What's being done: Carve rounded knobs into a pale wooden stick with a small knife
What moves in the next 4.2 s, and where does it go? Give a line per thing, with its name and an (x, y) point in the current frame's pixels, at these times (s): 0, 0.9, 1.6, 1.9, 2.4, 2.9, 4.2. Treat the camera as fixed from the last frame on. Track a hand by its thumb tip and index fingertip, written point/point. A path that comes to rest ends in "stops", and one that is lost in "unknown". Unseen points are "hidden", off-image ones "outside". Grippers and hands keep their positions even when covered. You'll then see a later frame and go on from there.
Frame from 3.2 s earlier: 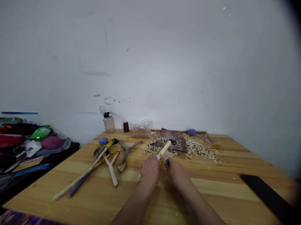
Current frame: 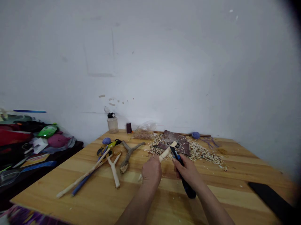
pale forked stick with carved knobs: (159, 159) (160, 159) (162, 161) (159, 158) (161, 161) (162, 165) (161, 165)
small knife with blue and black handle: (182, 167) (173, 164) (178, 171) (183, 166) (178, 160) (178, 165) (180, 168)
left hand: (155, 161)/(157, 161) (154, 160)/(156, 161) (156, 162)/(158, 162) (159, 161)/(158, 160) (168, 161)/(163, 159) (168, 163)/(165, 162) (171, 169)/(167, 167)
right hand: (174, 158)/(174, 163) (171, 166)/(172, 164) (171, 167)/(170, 168) (174, 157)/(175, 161) (175, 161)/(172, 155) (177, 165)/(172, 160) (179, 165)/(175, 163)

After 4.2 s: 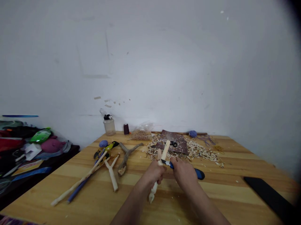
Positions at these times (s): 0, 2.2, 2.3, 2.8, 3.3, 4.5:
small knife with blue and black handle: (178, 167) (173, 166) (172, 165) (173, 164) (174, 167) (175, 166)
left hand: (169, 169)/(165, 167) (165, 172)/(163, 168) (166, 171)/(164, 165) (163, 164)/(158, 159) (167, 166)/(161, 164) (166, 168)/(162, 164)
right hand: (177, 165)/(173, 163) (169, 165)/(171, 167) (169, 164)/(170, 166) (168, 163)/(169, 168) (172, 166)/(169, 164) (172, 165)/(169, 160)

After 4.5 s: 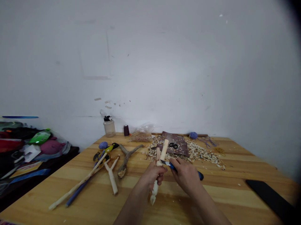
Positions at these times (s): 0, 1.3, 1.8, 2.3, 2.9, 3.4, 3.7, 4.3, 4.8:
small knife with blue and black handle: (176, 168) (172, 166) (173, 164) (172, 166) (169, 166) (169, 164) (177, 160) (172, 166) (172, 167)
left hand: (167, 171)/(162, 167) (163, 163)/(157, 159) (162, 166)/(158, 163) (163, 172)/(161, 168) (163, 172)/(161, 166) (161, 166)/(157, 162) (164, 168)/(160, 163) (164, 172)/(161, 169) (163, 173)/(160, 169)
right hand: (173, 168)/(170, 162) (167, 164)/(165, 160) (170, 165)/(170, 166) (170, 166)/(170, 168) (169, 165)/(169, 168) (168, 166)/(167, 167) (172, 160)/(172, 164) (170, 166)/(170, 167) (170, 166)/(171, 167)

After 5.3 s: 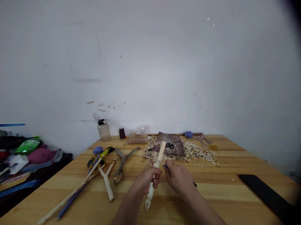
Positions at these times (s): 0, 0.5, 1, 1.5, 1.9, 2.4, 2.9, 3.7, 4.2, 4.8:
small knife with blue and black handle: (167, 167) (166, 166) (174, 161) (169, 167) (168, 167) (167, 167) (166, 167) (169, 168) stops
left hand: (160, 175)/(157, 169) (160, 172)/(157, 165) (160, 168)/(156, 164) (160, 174)/(157, 167) (160, 175)/(158, 168) (161, 173)/(158, 168) (161, 171)/(156, 164) (159, 171)/(156, 167) (159, 173)/(157, 168) (159, 174)/(157, 168)
right hand: (166, 167)/(167, 168) (165, 167)/(165, 168) (169, 161)/(167, 162) (167, 167)/(166, 168) (167, 167)/(167, 169) (167, 167)/(167, 168) (166, 167)/(166, 169) (167, 167)/(165, 165) stops

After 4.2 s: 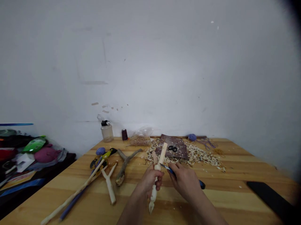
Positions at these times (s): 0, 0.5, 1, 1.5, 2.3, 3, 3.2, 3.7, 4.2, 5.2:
pale forked stick with carved knobs: (157, 171) (157, 172) (158, 169) (158, 170) (157, 171) (159, 172) (160, 168) (156, 166) (166, 170) (157, 170)
small knife with blue and black handle: (174, 173) (174, 172) (174, 172) (170, 169) (173, 171) (171, 171) (171, 171) (178, 166) (180, 174) (181, 176)
right hand: (171, 170)/(169, 168) (172, 171)/(169, 167) (173, 171)/(170, 167) (171, 169)/(167, 163) (170, 170)/(170, 171) (169, 171)/(170, 173) (168, 170)/(169, 173) (171, 165)/(172, 167) (170, 166)/(172, 169) (170, 163)/(171, 163)

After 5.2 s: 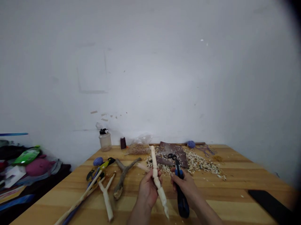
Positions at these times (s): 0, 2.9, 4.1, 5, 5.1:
pale forked stick with carved knobs: (157, 181) (169, 156) (159, 164) (160, 166) (161, 166)
small knife with blue and black handle: (181, 186) (191, 183) (197, 169) (174, 176) (172, 177)
left hand: (153, 169)/(155, 169) outside/(176, 205) (160, 169)/(161, 175) (159, 177)/(163, 180) (159, 176)/(164, 180)
right hand: (170, 173)/(171, 173) (178, 174)/(178, 173) (187, 163)/(185, 156) (170, 178)/(170, 177) (169, 179)/(169, 181)

